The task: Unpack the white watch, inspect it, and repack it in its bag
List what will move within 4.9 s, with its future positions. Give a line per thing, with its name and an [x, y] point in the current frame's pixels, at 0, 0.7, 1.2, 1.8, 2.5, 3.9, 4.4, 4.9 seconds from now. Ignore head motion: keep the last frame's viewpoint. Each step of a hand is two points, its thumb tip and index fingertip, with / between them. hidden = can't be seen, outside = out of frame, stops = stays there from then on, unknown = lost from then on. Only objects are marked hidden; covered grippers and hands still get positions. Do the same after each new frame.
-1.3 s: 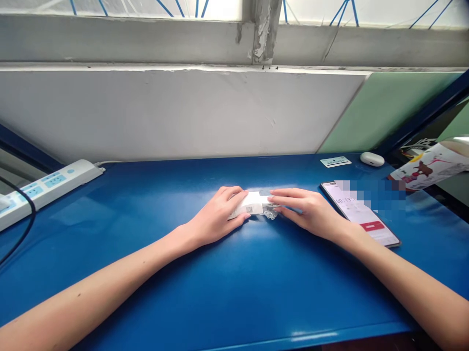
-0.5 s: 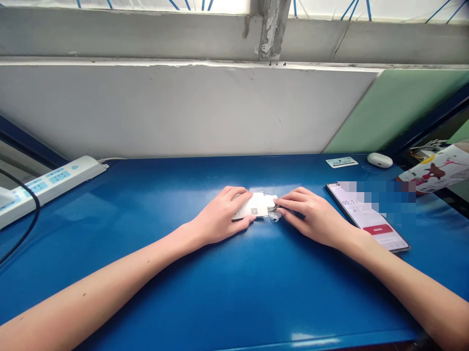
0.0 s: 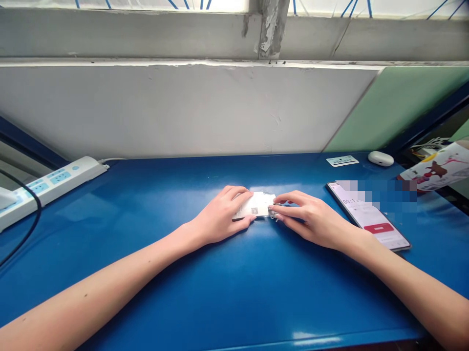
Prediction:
right hand: [281, 217]/[268, 212] [285, 213]/[272, 207] [282, 212]/[273, 207] [277, 208]/[274, 205] [274, 230]/[269, 188] [278, 211]/[271, 208] [278, 217]/[265, 204] [276, 217]/[260, 203]

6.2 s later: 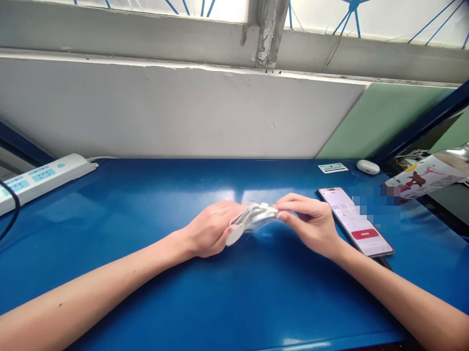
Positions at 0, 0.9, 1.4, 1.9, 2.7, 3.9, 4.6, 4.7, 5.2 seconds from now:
white wristwatch: [255, 214] [257, 204] [255, 206] [254, 207] [254, 207] [249, 203] [246, 200] stops
clear plastic bag with white label: [253, 217] [257, 211] [254, 213] [254, 213] [254, 212] [249, 208] stops
left hand: [240, 230]/[258, 216] [246, 227]/[256, 193] [248, 225]/[251, 189] [251, 229]/[250, 194] [247, 232]/[243, 190] [243, 226]/[240, 187] [239, 221]/[237, 185] [239, 221]/[237, 185] [236, 219]/[237, 187]
right hand: [278, 213]/[272, 214] [265, 217]/[262, 187] [263, 235]/[255, 196] [266, 232]/[262, 191] [266, 232]/[261, 190] [256, 225]/[254, 185] [256, 224]/[255, 186] [256, 223]/[255, 186] [256, 219]/[255, 187]

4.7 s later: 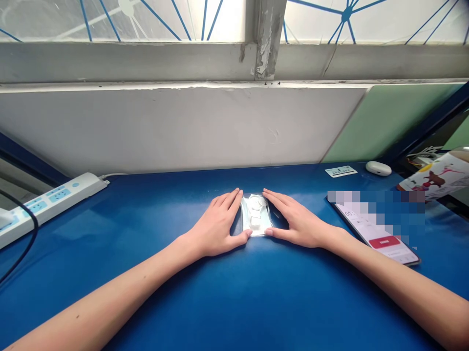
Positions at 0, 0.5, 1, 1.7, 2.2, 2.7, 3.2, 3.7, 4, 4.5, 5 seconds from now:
clear plastic bag with white label: [256, 215] [255, 216] [252, 215] [251, 213] [251, 212] [253, 212] [254, 212] [259, 206] [259, 212] stops
left hand: [249, 232]/[244, 194] [246, 229]/[245, 196] [251, 233]/[249, 200] [248, 227]/[246, 198] [249, 228]/[247, 198] [248, 227]/[247, 198] [251, 225]/[249, 203] [244, 220]/[240, 182] [246, 227]/[247, 194] [249, 229]/[244, 200] [249, 228]/[244, 200]
right hand: [266, 233]/[263, 194] [267, 228]/[263, 195] [272, 220]/[264, 208] [269, 224]/[263, 198] [270, 224]/[261, 198] [269, 224]/[262, 195] [270, 224]/[261, 200] [279, 204]/[276, 197] [277, 207]/[270, 194] [270, 223]/[268, 196] [271, 223]/[268, 197]

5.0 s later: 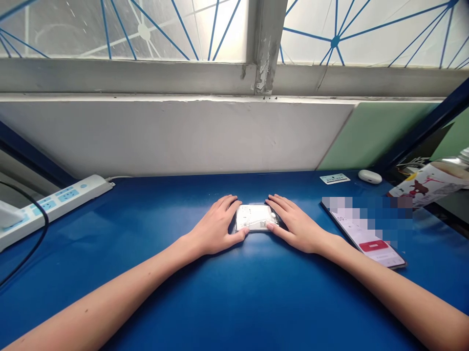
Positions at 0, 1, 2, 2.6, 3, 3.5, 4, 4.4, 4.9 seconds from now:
right hand: [268, 226]/[266, 201] [271, 221]/[263, 204] [280, 213]/[265, 209] [272, 217]/[264, 206] [270, 223]/[264, 212] [272, 220]/[268, 215] [282, 219]/[280, 214] [275, 224]/[265, 209] [277, 222]/[268, 210]

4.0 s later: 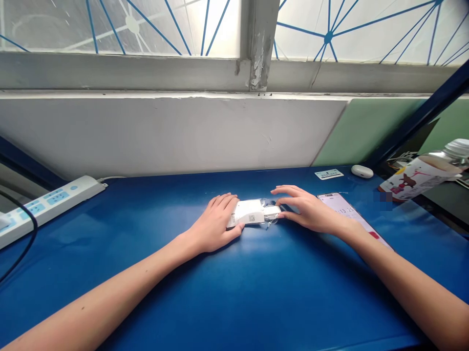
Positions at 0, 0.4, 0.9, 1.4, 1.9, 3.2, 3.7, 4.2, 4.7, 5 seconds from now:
white wristwatch: [272, 211] [273, 210] [274, 210] [272, 212] [284, 185] [265, 206] [268, 196] [251, 197] stops
left hand: [242, 224]/[242, 204] [243, 224]/[244, 203] [243, 224]/[243, 205] [247, 228]/[242, 206] [246, 224]/[243, 206] [247, 223]/[256, 200] [249, 208]/[259, 214] [266, 210]/[270, 220] [258, 209]/[266, 217] [260, 209]/[266, 219]
right hand: [278, 215]/[276, 211] [271, 220]/[262, 206] [273, 218]/[265, 206] [270, 219]/[263, 209] [296, 185]/[290, 182] [275, 214]/[269, 201] [257, 209]/[266, 192] [250, 168]/[233, 184] [252, 172]/[230, 180] [250, 170]/[228, 181]

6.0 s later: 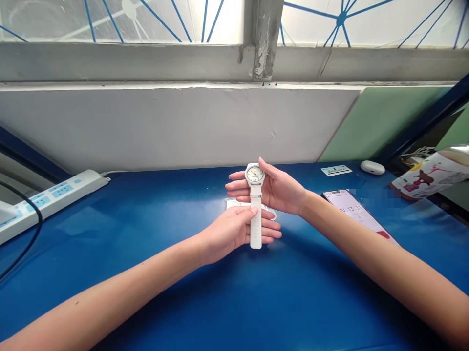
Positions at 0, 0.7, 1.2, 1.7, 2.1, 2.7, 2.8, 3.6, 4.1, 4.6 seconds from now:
left hand: [266, 207]/[277, 219] [263, 206]/[271, 215] [265, 211]/[273, 214] [268, 218]/[275, 215] [277, 225]/[280, 224] [266, 214]/[277, 220] [266, 214]/[277, 221] [262, 204]/[269, 199] [258, 198]/[260, 193] [269, 210]/[275, 220]
right hand: [257, 159]/[232, 177] [256, 163]/[237, 169] [251, 164]/[243, 178] [246, 175]/[231, 171] [249, 168]/[230, 180] [251, 166]/[232, 177] [251, 168]/[234, 175] [264, 161]/[249, 156] [250, 172]/[244, 171] [252, 165]/[232, 176]

